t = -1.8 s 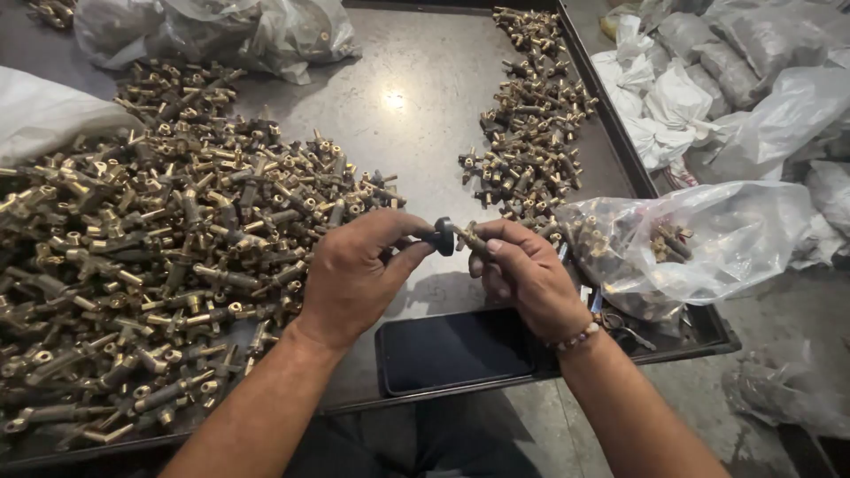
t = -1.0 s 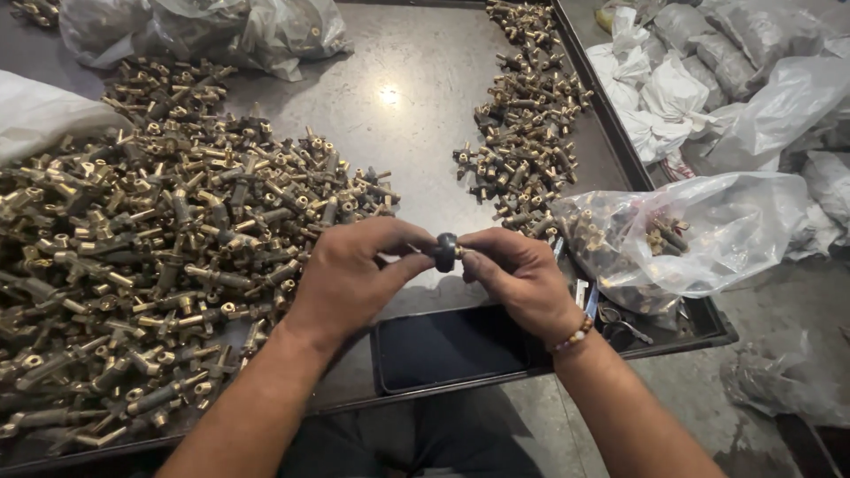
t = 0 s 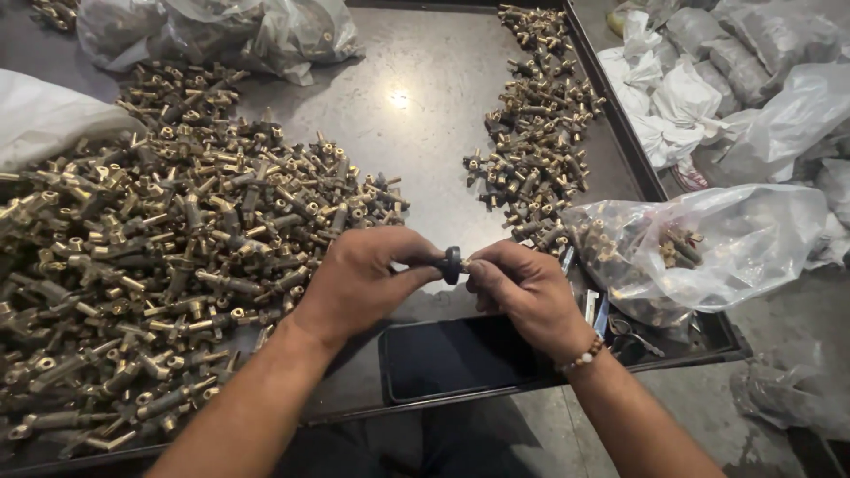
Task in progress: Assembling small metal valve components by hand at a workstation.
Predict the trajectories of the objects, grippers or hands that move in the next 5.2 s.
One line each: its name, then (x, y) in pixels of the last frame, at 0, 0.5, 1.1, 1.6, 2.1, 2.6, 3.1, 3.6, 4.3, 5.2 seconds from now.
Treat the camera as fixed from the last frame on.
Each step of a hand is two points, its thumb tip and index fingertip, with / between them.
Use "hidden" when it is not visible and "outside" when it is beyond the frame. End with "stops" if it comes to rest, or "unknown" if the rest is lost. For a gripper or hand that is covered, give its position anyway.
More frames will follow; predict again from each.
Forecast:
black round knob tool: (450, 266) (447, 266) (448, 218) (435, 238) (450, 241) (457, 241) (448, 248) (456, 256) (459, 260) (460, 275)
brass valve: (471, 268) (472, 264) (505, 202) hidden hidden hidden hidden hidden hidden hidden
brass valve: hidden hidden hidden (523, 224) (501, 233) (484, 241) (475, 247) (481, 257) (482, 261) (480, 274)
left hand: (436, 278)/(443, 262) (433, 270)/(440, 258) (436, 233)/(434, 222) (425, 249)/(415, 237) (439, 250)/(433, 236) (444, 253)/(442, 236) (433, 252)/(438, 241) (442, 269)/(442, 247) (442, 264)/(447, 253) (442, 266)/(450, 264)
right hand: (474, 268)/(466, 274) (473, 282)/(470, 257) (513, 199)/(507, 211) (524, 218)/(521, 200) (509, 217)/(505, 202) (501, 224)/(489, 240) (477, 258)/(472, 250) (489, 253)/(480, 262) (482, 271)/(483, 258) (487, 281)/(487, 262)

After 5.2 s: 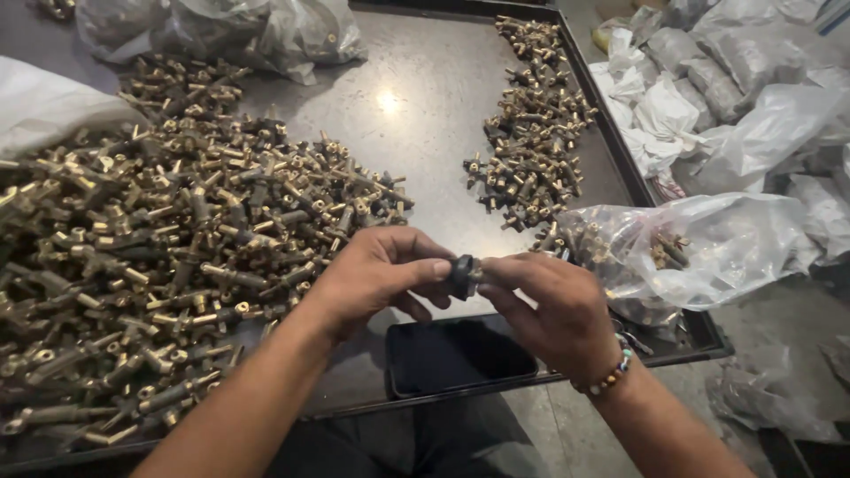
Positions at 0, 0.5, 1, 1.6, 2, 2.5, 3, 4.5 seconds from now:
black round knob tool: (461, 276) (470, 275) (444, 240) (443, 249) (453, 242) (454, 260) (466, 264) (454, 239)
brass valve: (482, 275) (491, 283) (451, 167) hidden hidden hidden hidden hidden
brass valve: hidden hidden hidden (532, 238) (489, 244) (478, 259) (491, 269) hidden
left hand: (444, 267)/(450, 265) (452, 287)/(454, 270) (436, 250)/(423, 240) (434, 261)/(422, 247) (442, 253)/(439, 238) (438, 258)/(445, 254) (451, 275)/(453, 260) (440, 248)/(441, 233)
right hand: (489, 282)/(489, 263) (498, 270)/(490, 282) (510, 172)/(491, 157) (553, 241)/(536, 232) (503, 256)/(493, 244) (487, 270)/(481, 249) (499, 263)/(486, 273) (502, 248)/(494, 234)

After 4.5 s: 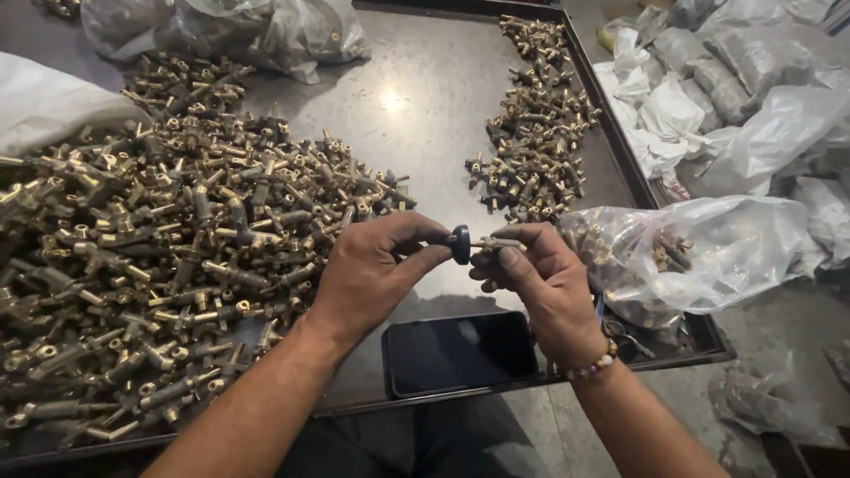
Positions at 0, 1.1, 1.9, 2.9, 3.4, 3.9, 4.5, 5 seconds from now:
black round knob tool: (460, 244) (459, 275) (470, 259) (445, 247) (448, 236) (454, 241) (459, 255) (468, 259)
brass valve: (497, 244) (483, 275) (516, 255) hidden hidden hidden hidden hidden
brass valve: hidden hidden hidden (450, 208) (483, 238) (476, 250) (477, 256) (481, 267)
left hand: (446, 253)/(447, 238) (443, 267)/(448, 266) (459, 270)/(454, 254) (437, 260)/(420, 246) (438, 249)/(430, 231) (446, 253)/(440, 237) (441, 265)/(444, 248) (448, 268)/(452, 254)
right hand: (508, 254)/(500, 240) (490, 289)/(486, 273) (518, 259)/(512, 247) (450, 214)/(459, 199) (488, 241)/(485, 232) (493, 241)/(483, 250) (480, 255)/(472, 252) (482, 245)/(472, 272)

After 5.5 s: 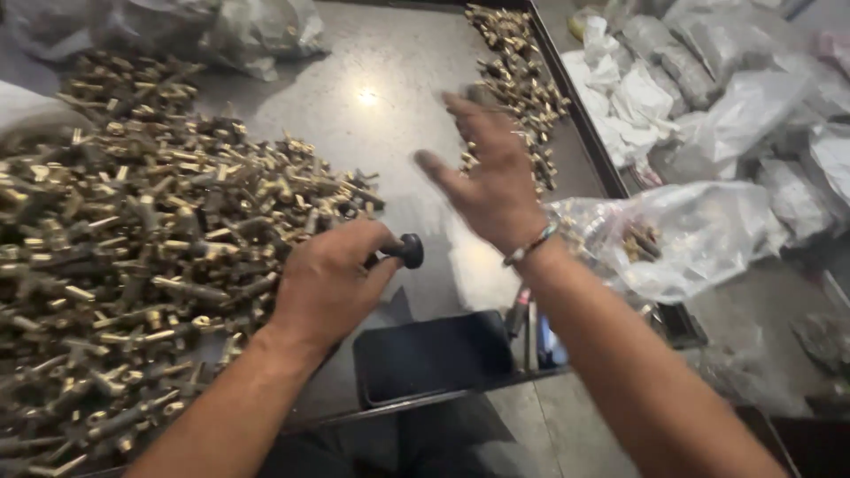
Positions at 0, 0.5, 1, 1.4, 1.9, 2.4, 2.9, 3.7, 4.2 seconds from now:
black round knob tool: (409, 251) (420, 255) (408, 246) (406, 239) (427, 236) (446, 255) (467, 303) (335, 278) (366, 290)
handful of brass valves: (529, 167) (478, 184) (476, 252) (493, 243) stops
brass valve: hidden hidden hidden (432, 213) (461, 233) (469, 258) (483, 285) (357, 193) hidden
left hand: (399, 263)/(389, 249) (409, 266)/(398, 254) (399, 257)/(389, 244) (397, 253)/(387, 237) (414, 250)/(410, 232) (432, 265)/(431, 245) (439, 319)/(446, 296) (324, 297)/(311, 283) (354, 304)/(344, 289)
right hand: (417, 158)/(444, 97) (456, 166)/(469, 157) (448, 224)/(456, 210) (437, 213)/(427, 207) (479, 232)/(465, 222) (474, 248)/(459, 257) (489, 285)/(480, 321) (372, 214)/(358, 181) (440, 244)/(444, 233)

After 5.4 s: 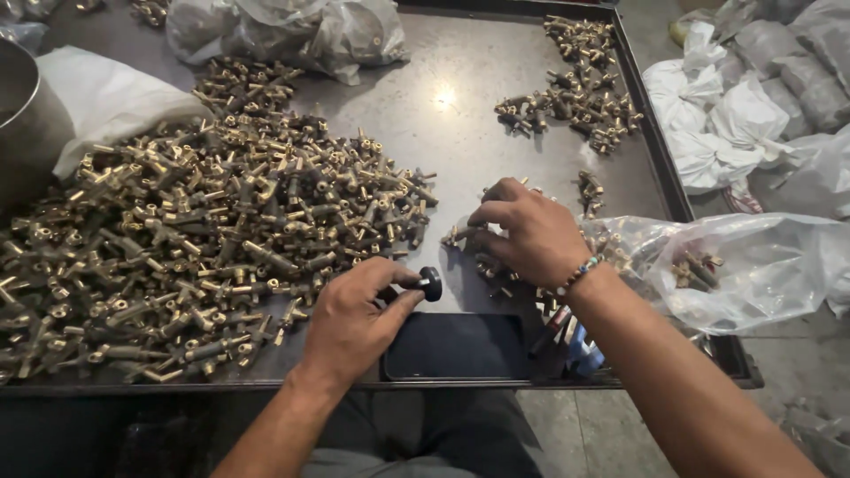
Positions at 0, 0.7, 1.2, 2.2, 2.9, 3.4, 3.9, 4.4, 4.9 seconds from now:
black round knob tool: (429, 284) (434, 279) (429, 305) (435, 304) (391, 271) (394, 270) (398, 277) (405, 278) (420, 292)
brass valve: (462, 238) (471, 277) (456, 304) (461, 303) (422, 259) (384, 187) hidden hidden hidden
brass valve: hidden hidden hidden hidden hidden hidden (489, 220) (448, 267) (443, 291)
left hand: (416, 296)/(411, 280) (421, 292)/(422, 276) (410, 296)/(416, 294) (414, 319)/(416, 299) (384, 288)/(377, 273) (384, 281)/(374, 270) (388, 285)/(381, 262) (391, 289)/(388, 271) (407, 303)/(404, 284)
right hand: (479, 240)/(478, 231) (490, 283)/(484, 275) (471, 321)/(467, 304) (476, 298)/(470, 299) (433, 249)/(427, 250) (437, 187)/(422, 163) (490, 233)/(478, 223) (459, 277)/(453, 261) (449, 280)/(442, 291)

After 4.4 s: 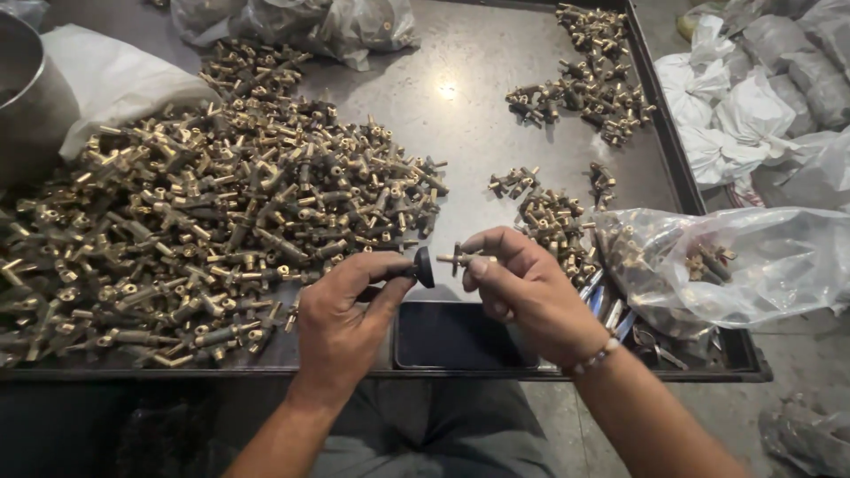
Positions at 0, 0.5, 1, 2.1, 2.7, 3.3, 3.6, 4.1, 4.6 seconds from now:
black round knob tool: (422, 268) (437, 283) (449, 290) (451, 317) (466, 332) (477, 317) (475, 320) (416, 296) (425, 282)
brass valve: (464, 259) (458, 283) (469, 295) (484, 315) (497, 329) (501, 319) (492, 325) hidden hidden
brass valve: hidden hidden hidden hidden hidden hidden (524, 184) (503, 184) (515, 203)
left hand: (408, 280)/(405, 261) (424, 294)/(422, 275) (430, 306)/(428, 288) (431, 332)/(433, 313) (446, 341)/(444, 323) (447, 330)/(459, 313) (446, 337)/(454, 321) (402, 313)/(398, 294) (412, 296)/(409, 276)
right hand: (475, 269)/(468, 253) (465, 272)/(457, 283) (472, 275)/(473, 305) (486, 329)/(474, 318) (498, 342)/(485, 325) (504, 329)/(492, 316) (502, 327)/(488, 332) (503, 178)/(496, 145) (511, 218)/(520, 198)

